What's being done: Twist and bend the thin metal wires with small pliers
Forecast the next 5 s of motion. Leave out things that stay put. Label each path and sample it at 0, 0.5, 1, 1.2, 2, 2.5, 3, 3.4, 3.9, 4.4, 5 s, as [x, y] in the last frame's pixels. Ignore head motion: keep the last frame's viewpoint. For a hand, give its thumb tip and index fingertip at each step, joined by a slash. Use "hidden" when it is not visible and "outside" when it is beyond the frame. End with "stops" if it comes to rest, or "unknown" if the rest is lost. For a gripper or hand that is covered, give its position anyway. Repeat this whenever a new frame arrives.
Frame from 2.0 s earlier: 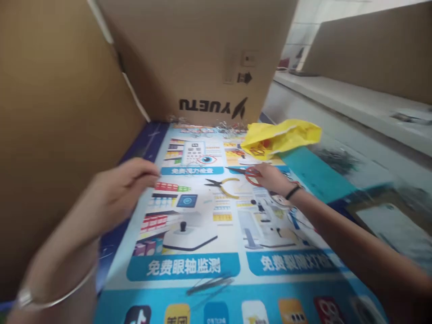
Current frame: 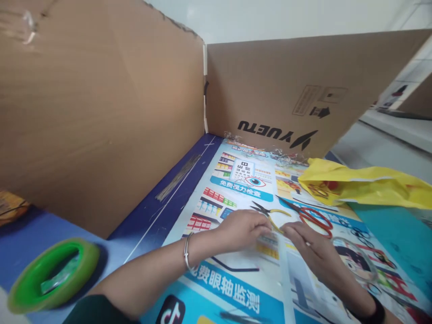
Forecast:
yellow-handled small pliers: [271, 215] [280, 210] [306, 200] [282, 199] [279, 207] stops
long thin wire with colored bits: [277, 229] [221, 166] [256, 210] [268, 226] [283, 247] stops
left hand: [269, 228]/[272, 233] [220, 163]/[219, 164] unknown
right hand: [288, 233]/[282, 233] [290, 215]/[290, 219] [319, 205]/[318, 209] [294, 211]/[292, 211] [295, 271]/[293, 273] [291, 270]/[289, 270] stops

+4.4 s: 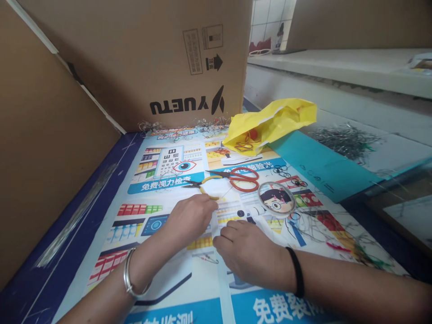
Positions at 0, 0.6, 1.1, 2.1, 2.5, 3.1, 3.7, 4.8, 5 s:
long thin wire with colored bits: [211, 229] [211, 230] [211, 230] [210, 227] [206, 228] [210, 231] [207, 216] [209, 228] [210, 227]
left hand: [209, 210]/[215, 210] [207, 210]/[212, 213] [205, 211]/[209, 215] [211, 206]/[221, 200] [212, 202]/[216, 202] [212, 203]/[211, 211] [213, 202]/[215, 204] [217, 209]/[220, 208] [217, 210]/[220, 209]
right hand: [222, 251]/[223, 252] [222, 250]/[223, 252] [222, 252]/[222, 252] [223, 250]/[223, 251] [220, 259]/[222, 253] [218, 251]/[227, 253] [246, 211]/[248, 211] [276, 192]/[279, 196] [279, 189]/[280, 194]

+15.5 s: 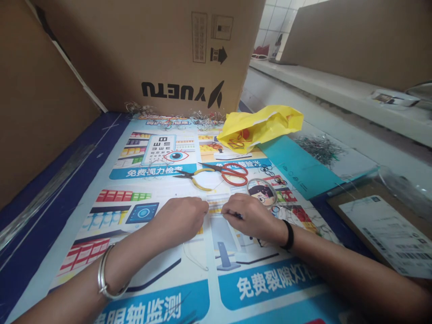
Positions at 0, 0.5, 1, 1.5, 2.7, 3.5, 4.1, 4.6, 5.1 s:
long thin wire with colored bits: [191, 236] [191, 236] [192, 236] [202, 236] [192, 244] [203, 238] [198, 238] stops
left hand: [202, 212]/[199, 220] [202, 213]/[198, 220] [205, 212]/[201, 221] [215, 214]/[212, 224] [219, 215]/[217, 222] [218, 218]/[218, 226] [216, 217]/[212, 227] stops
right hand: [227, 213]/[225, 217] [227, 213]/[224, 218] [227, 211]/[226, 218] [227, 211]/[226, 214] [222, 217]/[225, 220] [225, 215]/[225, 218] [268, 185]/[270, 192] [265, 189]/[265, 194] [256, 190]/[255, 194]

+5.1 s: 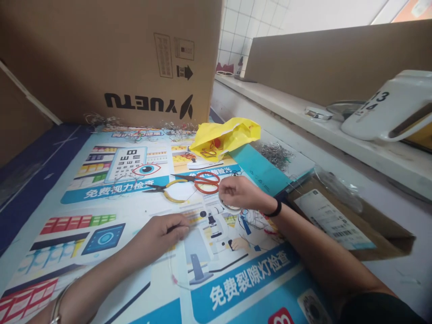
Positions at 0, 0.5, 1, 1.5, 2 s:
long thin wire with colored bits: [171, 255] [174, 253] [158, 263] stops
short thin wire piece: [220, 189] [197, 220] [190, 223] [190, 227] [189, 227]
left hand: [187, 227]/[184, 238] [188, 228]/[189, 236] [177, 232]/[177, 241] [175, 231]/[174, 240] [177, 228]/[177, 235]
right hand: [225, 197]/[224, 200] [201, 215]/[202, 217] [199, 225]/[199, 231] [198, 226]/[197, 228] [197, 225]/[196, 229]

